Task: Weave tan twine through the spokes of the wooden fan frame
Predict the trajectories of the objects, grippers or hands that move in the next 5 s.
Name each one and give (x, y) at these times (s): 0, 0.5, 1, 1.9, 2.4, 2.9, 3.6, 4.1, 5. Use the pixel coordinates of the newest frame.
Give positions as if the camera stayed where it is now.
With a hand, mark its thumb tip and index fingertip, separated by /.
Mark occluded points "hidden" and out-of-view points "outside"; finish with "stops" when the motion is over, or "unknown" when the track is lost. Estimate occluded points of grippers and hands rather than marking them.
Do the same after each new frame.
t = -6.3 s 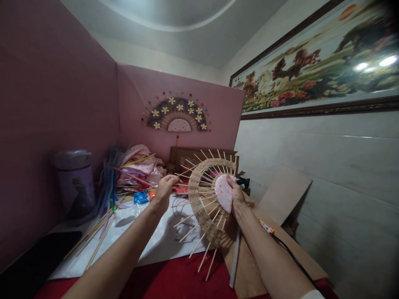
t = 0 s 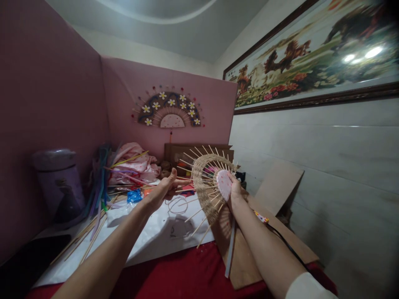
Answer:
wooden fan frame with woven band and pink center: (214, 186) (214, 184) (214, 183) (214, 180) (212, 181) (213, 180) (213, 181) (214, 180) (217, 178)
tan twine strand: (178, 203) (177, 204) (177, 203) (179, 204) (178, 210) (176, 214) (176, 216) (175, 217) (185, 199)
left hand: (173, 170)/(191, 183) (175, 171)/(190, 186) (181, 171)/(186, 186) (185, 189)/(188, 191) (182, 194)/(187, 192) (185, 191)/(180, 202) (186, 191)/(173, 205) (185, 190)/(188, 206) (187, 196)/(182, 204)

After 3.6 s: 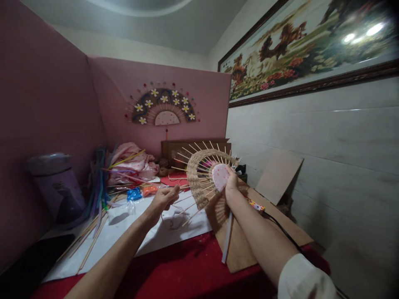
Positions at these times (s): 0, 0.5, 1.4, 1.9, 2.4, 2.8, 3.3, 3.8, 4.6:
wooden fan frame with woven band and pink center: (209, 174) (211, 174) (213, 172) (213, 172) (212, 173) (213, 172) (213, 171) (217, 169) (213, 169)
tan twine strand: (172, 210) (171, 211) (181, 194) (183, 193) (187, 196) (189, 197) (189, 196) (187, 187) (185, 190)
left hand: (180, 185)/(169, 200) (179, 185)/(184, 200) (182, 191)/(179, 199) (180, 193)/(182, 195) (186, 199)/(190, 198) (186, 200)/(189, 202) (186, 200)/(191, 201) (187, 193)/(187, 194) (187, 188)/(188, 198)

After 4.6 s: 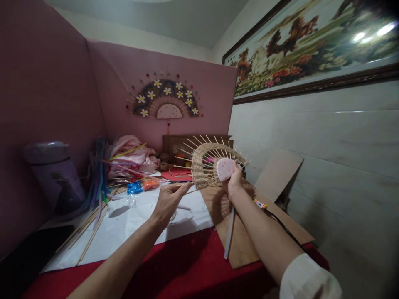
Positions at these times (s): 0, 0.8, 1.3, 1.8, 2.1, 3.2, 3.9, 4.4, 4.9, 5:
tan twine strand: (190, 184) (185, 182) (186, 178) (187, 178) (189, 182) (183, 187) (180, 184) (176, 186) (173, 181) (175, 180)
left hand: (192, 182)/(191, 193) (189, 181)/(191, 193) (188, 184)/(188, 190) (184, 187)/(185, 186) (187, 192)/(190, 189) (188, 186)/(190, 187) (182, 182)/(178, 192) (179, 182)/(172, 191) (173, 180)/(162, 188) (173, 180)/(164, 185)
right hand: (236, 159)/(228, 161) (216, 162)/(216, 161) (221, 160)/(221, 161) unknown

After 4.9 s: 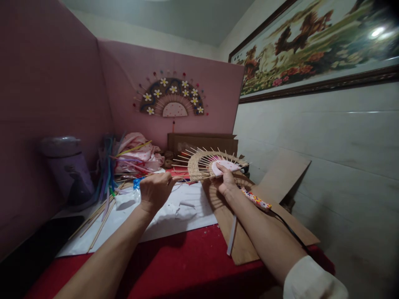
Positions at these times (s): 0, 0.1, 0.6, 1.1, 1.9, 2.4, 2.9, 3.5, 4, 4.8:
tan twine strand: (178, 178) (179, 177) (181, 177) (179, 176) (181, 185) (182, 187) (183, 189) (183, 187) (181, 186) (179, 186)
left hand: (177, 177)/(167, 184) (177, 177)/(169, 181) (176, 177)/(170, 181) (176, 173)/(173, 177) (191, 182)/(186, 187) (195, 189)/(192, 190) (195, 188)/(194, 190) (195, 186)/(194, 192) (194, 183)/(194, 187) (198, 187)/(197, 188)

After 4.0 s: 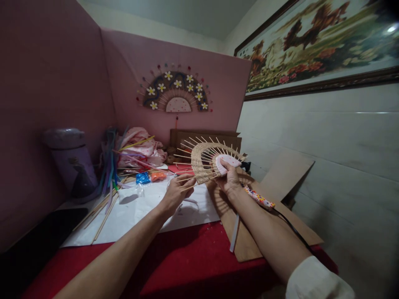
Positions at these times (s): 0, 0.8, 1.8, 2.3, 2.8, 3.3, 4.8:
tan twine strand: (185, 182) (183, 181) (178, 180) (176, 181) stops
left hand: (199, 179)/(198, 183) (202, 183)/(201, 184) (203, 182)/(206, 182) (204, 183)/(207, 180) (204, 184)/(207, 180) (206, 187)/(209, 182) (206, 191)/(207, 186)

